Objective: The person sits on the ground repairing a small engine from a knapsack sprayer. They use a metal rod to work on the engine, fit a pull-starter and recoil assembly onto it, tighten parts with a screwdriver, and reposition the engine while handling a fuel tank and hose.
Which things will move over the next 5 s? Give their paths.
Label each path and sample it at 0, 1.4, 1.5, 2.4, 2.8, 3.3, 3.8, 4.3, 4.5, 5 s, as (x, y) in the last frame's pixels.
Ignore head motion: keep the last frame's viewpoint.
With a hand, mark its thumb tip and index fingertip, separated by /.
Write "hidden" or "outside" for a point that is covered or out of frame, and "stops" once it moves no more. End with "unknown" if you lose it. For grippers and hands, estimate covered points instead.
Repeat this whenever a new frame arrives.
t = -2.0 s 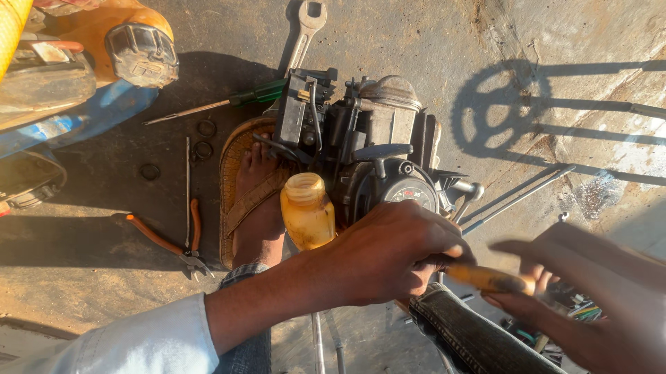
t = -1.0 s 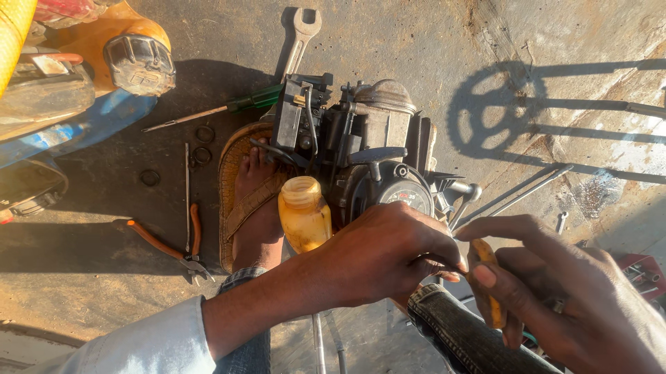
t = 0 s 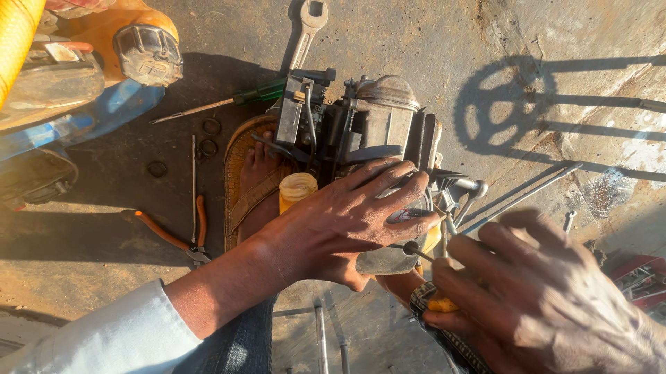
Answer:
small engine with yellow fuel tank: (369, 169) (362, 174) (361, 175) (364, 175) (364, 164) (365, 163) (369, 168) (370, 170) (368, 171) (373, 156)
T-handle screwdriver with yellow-brown grip: (445, 280) (428, 314) (428, 312) (441, 303) (474, 268) (479, 337) (509, 100) (496, 110) stops
left hand: (360, 305)/(440, 216) (339, 274)/(423, 240) (343, 268)/(422, 239) (342, 275)/(432, 230) (340, 274)/(448, 202) (342, 272)/(438, 193) (302, 140)/(279, 76) (298, 93)/(279, 84) (300, 96)/(280, 89) (289, 107)/(284, 82)
right hand: (448, 315)/(429, 270) (418, 352)/(419, 357) (410, 354)/(408, 355) (414, 338)/(398, 336) (441, 307)/(406, 301) (493, 312)/(458, 283) (509, 85)/(515, 69) (453, 138)/(417, 120) (427, 140)/(411, 127) (435, 130)/(424, 92)

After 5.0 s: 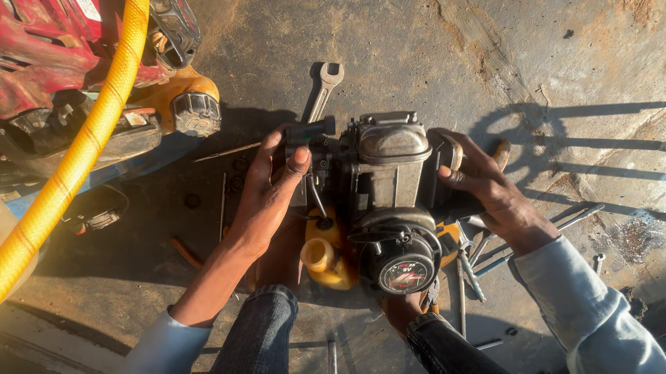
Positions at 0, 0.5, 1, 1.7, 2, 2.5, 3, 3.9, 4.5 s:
small engine with yellow fuel tank: (381, 197) (398, 141) (397, 144) (393, 141) (392, 143) (398, 140) (407, 142) stops
left hand: (306, 154)/(305, 130) (343, 204)/(310, 118) (340, 219)/(317, 137) (336, 207)/(321, 125) (314, 204)/(323, 135) (324, 238)/(322, 174) (309, 237)/(320, 169) (327, 243)/(322, 171) (333, 235)/(325, 169)
right hand: (444, 172)/(435, 136) (473, 165)/(490, 77) (475, 178)/(491, 86) (475, 176)/(494, 86) (476, 164)/(486, 85) (491, 140)/(492, 76) (374, 271)/(371, 237) (373, 225)/(361, 206) (369, 227)/(363, 204)

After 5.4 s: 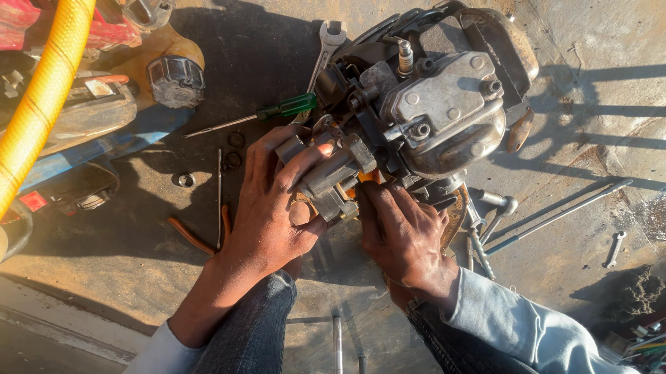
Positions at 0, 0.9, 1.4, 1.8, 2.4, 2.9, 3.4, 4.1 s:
left hand: (334, 214)/(323, 145) (326, 211)/(323, 147) (339, 217)/(312, 143) (343, 209)/(312, 144) (336, 215)/(311, 145) (341, 221)/(315, 150) (317, 218)/(295, 125) (303, 205)/(309, 154)
right hand: (364, 197)/(365, 183) (364, 217)/(358, 192) (358, 211)/(358, 188) (357, 208)/(357, 188) (361, 207)/(361, 186) (363, 204)/(357, 187) (417, 203)/(432, 194) (409, 200)/(509, 92)

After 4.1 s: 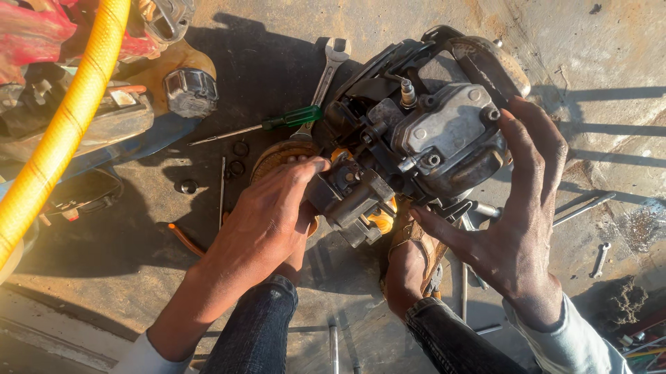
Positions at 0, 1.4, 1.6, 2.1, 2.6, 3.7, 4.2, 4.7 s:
small engine with yellow fuel tank: (421, 135) (447, 161) (450, 163) (451, 161) (413, 162) (415, 185) (415, 190) (429, 192)
left hand: (306, 215)/(315, 166) (388, 175)/(368, 115) (390, 185)/(383, 65) (397, 189)/(398, 60) (372, 214)/(302, 90) (415, 266)/(404, 133) (407, 263)/(451, 130) (418, 270)/(453, 142)
right hand: (410, 212)/(505, 114) (449, 240)/(541, 131) (450, 239)/(540, 127) (452, 238)/(537, 124) (483, 233)/(517, 119) (435, 266)/(458, 206) (428, 274)/(436, 227) (499, 140)/(538, 112)

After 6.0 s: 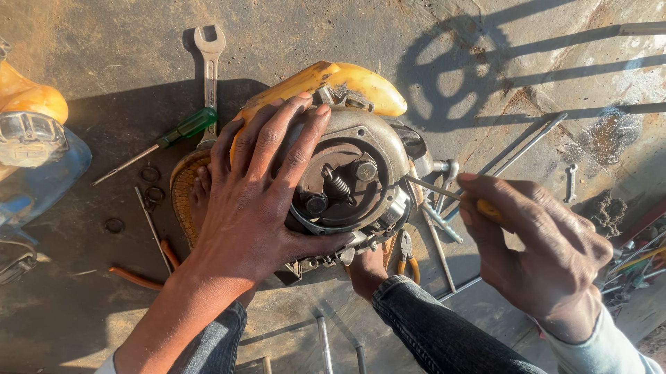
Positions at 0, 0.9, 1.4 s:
T-handle screwdriver with yellow-brown grip: (466, 201) (428, 211) (418, 263)
left hand: (356, 253)/(325, 117) (384, 226)/(351, 111) (378, 225)/(374, 126)
right hand: (464, 197)/(469, 171) (436, 174)/(436, 181) (401, 226)/(413, 233)

